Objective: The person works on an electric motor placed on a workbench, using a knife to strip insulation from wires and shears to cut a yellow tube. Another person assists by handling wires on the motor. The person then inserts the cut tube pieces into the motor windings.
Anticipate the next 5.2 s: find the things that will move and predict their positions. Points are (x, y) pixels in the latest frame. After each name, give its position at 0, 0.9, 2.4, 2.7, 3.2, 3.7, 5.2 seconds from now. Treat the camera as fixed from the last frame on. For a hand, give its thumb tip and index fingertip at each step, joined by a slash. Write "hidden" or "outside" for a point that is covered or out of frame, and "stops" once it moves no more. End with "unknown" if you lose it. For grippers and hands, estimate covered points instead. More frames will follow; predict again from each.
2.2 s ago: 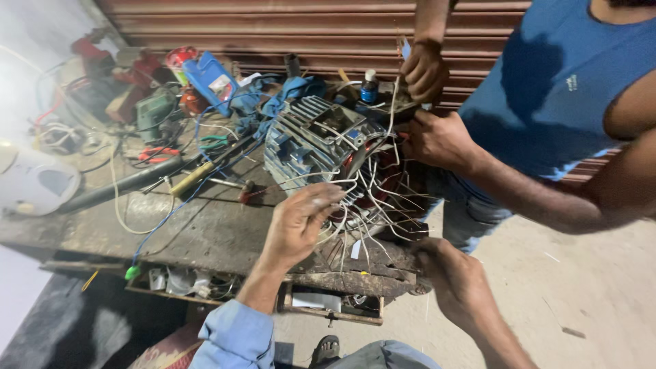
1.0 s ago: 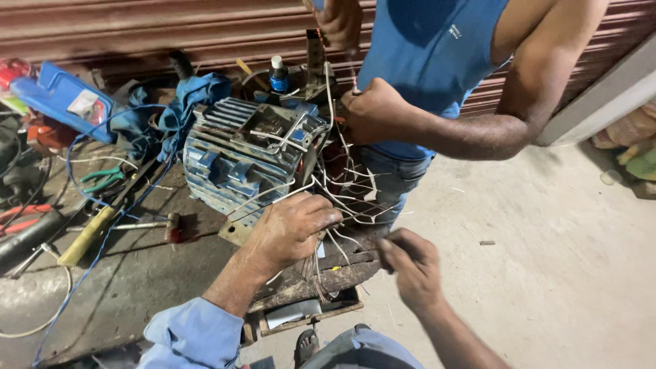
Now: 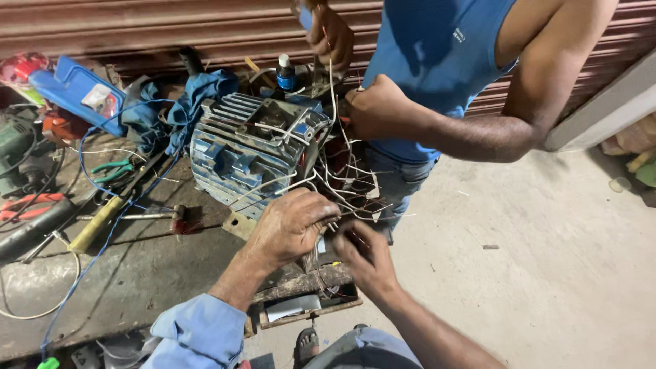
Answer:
black-handled knife: (348, 232) (380, 248) (346, 236) (415, 256) (395, 255) (369, 252) (376, 260)
left hand: (313, 223)/(333, 211) (317, 229)/(332, 218) (323, 228)/(330, 212) (322, 225)/(330, 212) (327, 220)/(329, 209) stops
right hand: (336, 237)/(335, 242) (369, 256)/(376, 252) (350, 228)/(343, 239) (404, 230)/(400, 241) (377, 247)/(385, 250) (374, 230)/(371, 239) (364, 242)/(360, 214)

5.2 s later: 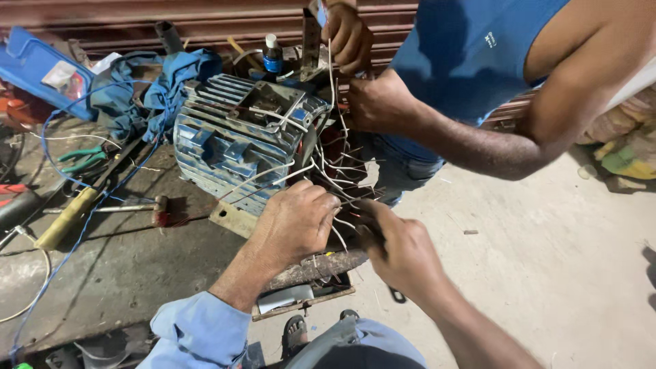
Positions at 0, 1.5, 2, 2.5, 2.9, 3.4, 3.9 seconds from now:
black-handled knife: (379, 251) (398, 275) (400, 283) (385, 275) (380, 209) (379, 197) (350, 205)
bunch of white motor lead wires: (336, 219) (323, 218) (325, 217) (331, 214) (333, 217) (339, 205) (335, 203)
left hand: (335, 214)/(332, 209) (303, 228)/(320, 212) (302, 226)/(321, 208) (306, 225)/(324, 209) (326, 218)/(327, 210) (330, 216)/(333, 205) (325, 211)/(329, 199)
right hand: (368, 233)/(364, 204) (366, 244)/(361, 247) (364, 249)/(360, 252) (358, 240)/(349, 222) (379, 219)/(375, 208) (345, 224)/(360, 212) (329, 208)/(343, 205)

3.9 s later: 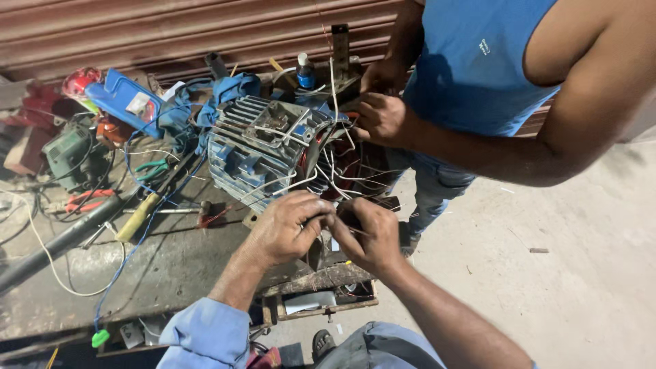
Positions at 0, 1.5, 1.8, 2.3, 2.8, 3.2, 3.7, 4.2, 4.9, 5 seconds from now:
black-handled knife: (351, 215) (344, 254) (373, 259) (381, 254) (367, 249) (350, 222) (337, 243) (350, 221) (405, 233) (424, 256)
bunch of white motor lead wires: (334, 213) (324, 217) (326, 221) (321, 224) (321, 226) (327, 225) (325, 216) (327, 224) (330, 229) (332, 228)
left hand: (323, 222)/(328, 209) (316, 222)/(320, 208) (316, 224)/(323, 209) (312, 222)/(317, 211) (314, 225)/(321, 214) (317, 226)/(323, 216) (317, 224)/(322, 213) (316, 234)/(324, 217) (324, 232)/(327, 223) (326, 225)/(330, 219)
right hand: (328, 219)/(344, 216) (349, 221)/(343, 236) (384, 226)/(366, 238) (391, 221)/(383, 233) (355, 247)/(363, 245) (343, 231)/(351, 235) (344, 216)/(340, 231) (346, 228)/(352, 237) (363, 254)/(374, 248) (380, 258)/(386, 250)

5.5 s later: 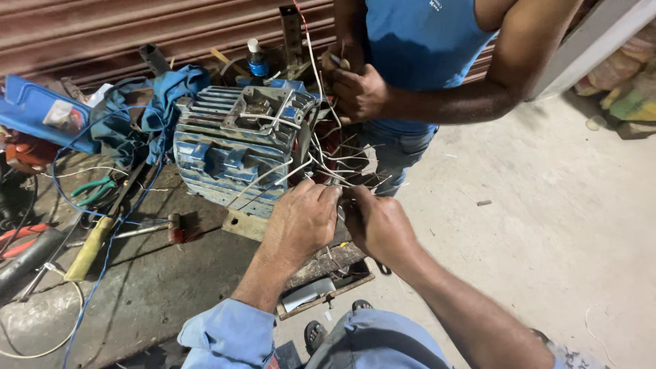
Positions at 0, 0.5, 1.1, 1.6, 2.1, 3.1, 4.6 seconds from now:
black-handled knife: (363, 231) (391, 240) (374, 245) (394, 214) (376, 214) (343, 212) (371, 200)
bunch of white motor lead wires: (341, 197) (340, 203) (339, 200) (329, 185) (335, 168) (328, 176) (329, 192)
left hand: (333, 206)/(337, 192) (325, 211)/(337, 194) (327, 212)/(336, 196) (324, 174)/(322, 173) (324, 170)/(323, 170) (318, 188)/(320, 176) (317, 198)/(326, 183)
right hand: (350, 212)/(347, 194) (367, 212)/(354, 202) (353, 211)/(343, 203) (395, 200)/(385, 173) (382, 144)/(372, 131) (334, 195)/(329, 206) (353, 214)/(371, 200)

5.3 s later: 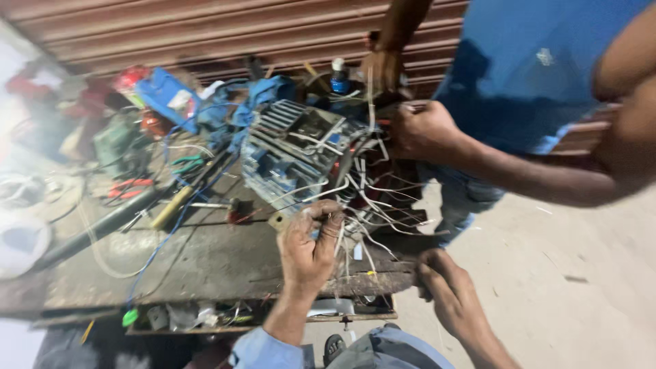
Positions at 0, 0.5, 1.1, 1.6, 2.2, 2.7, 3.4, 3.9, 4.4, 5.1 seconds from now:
black-handled knife: (422, 277) (431, 272) (422, 258) (393, 244) (377, 214) (384, 233) (388, 212) (456, 236) (435, 215) (404, 261)
bunch of white motor lead wires: (351, 217) (339, 220) (344, 209) (344, 209) (361, 208) stops
left hand: (337, 216)/(336, 211) (302, 210)/(307, 205) (291, 240)/(292, 224) (320, 198)/(341, 179) (342, 209)/(362, 199) (337, 212)/(354, 204) (339, 209)/(356, 201) (340, 210)/(355, 204) (343, 210)/(351, 204) (345, 211)/(355, 203)
right hand: (426, 267)/(418, 269) (432, 264)/(424, 256) (426, 257)/(416, 247) (397, 241)/(390, 235) (371, 221)/(370, 222) (368, 239)/(380, 234) (375, 228)/(390, 217) (396, 240)/(415, 236) (384, 231)/(394, 229) (420, 236)/(416, 256)

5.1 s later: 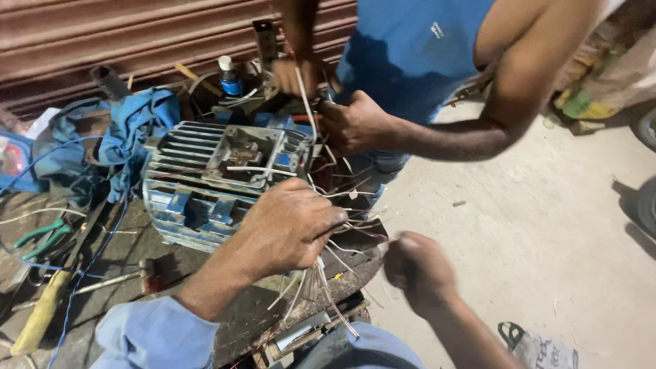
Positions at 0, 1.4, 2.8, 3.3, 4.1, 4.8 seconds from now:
black-handled knife: (395, 264) (352, 249) (397, 290) (383, 281) (416, 280) (381, 273)
bunch of white motor lead wires: (346, 223) (347, 217) (340, 224) (333, 221) (333, 218) (327, 218)
left hand: (330, 233)/(338, 221) (331, 236)/(338, 224) (317, 237)/(328, 228) (315, 238)/(319, 232) (308, 237)/(311, 236) (305, 234)/(315, 231)
right hand: (404, 235)/(404, 255) (362, 227)/(353, 249) (363, 251)/(348, 235) (350, 249)/(339, 236) (368, 256)/(356, 244) (346, 247)/(338, 231)

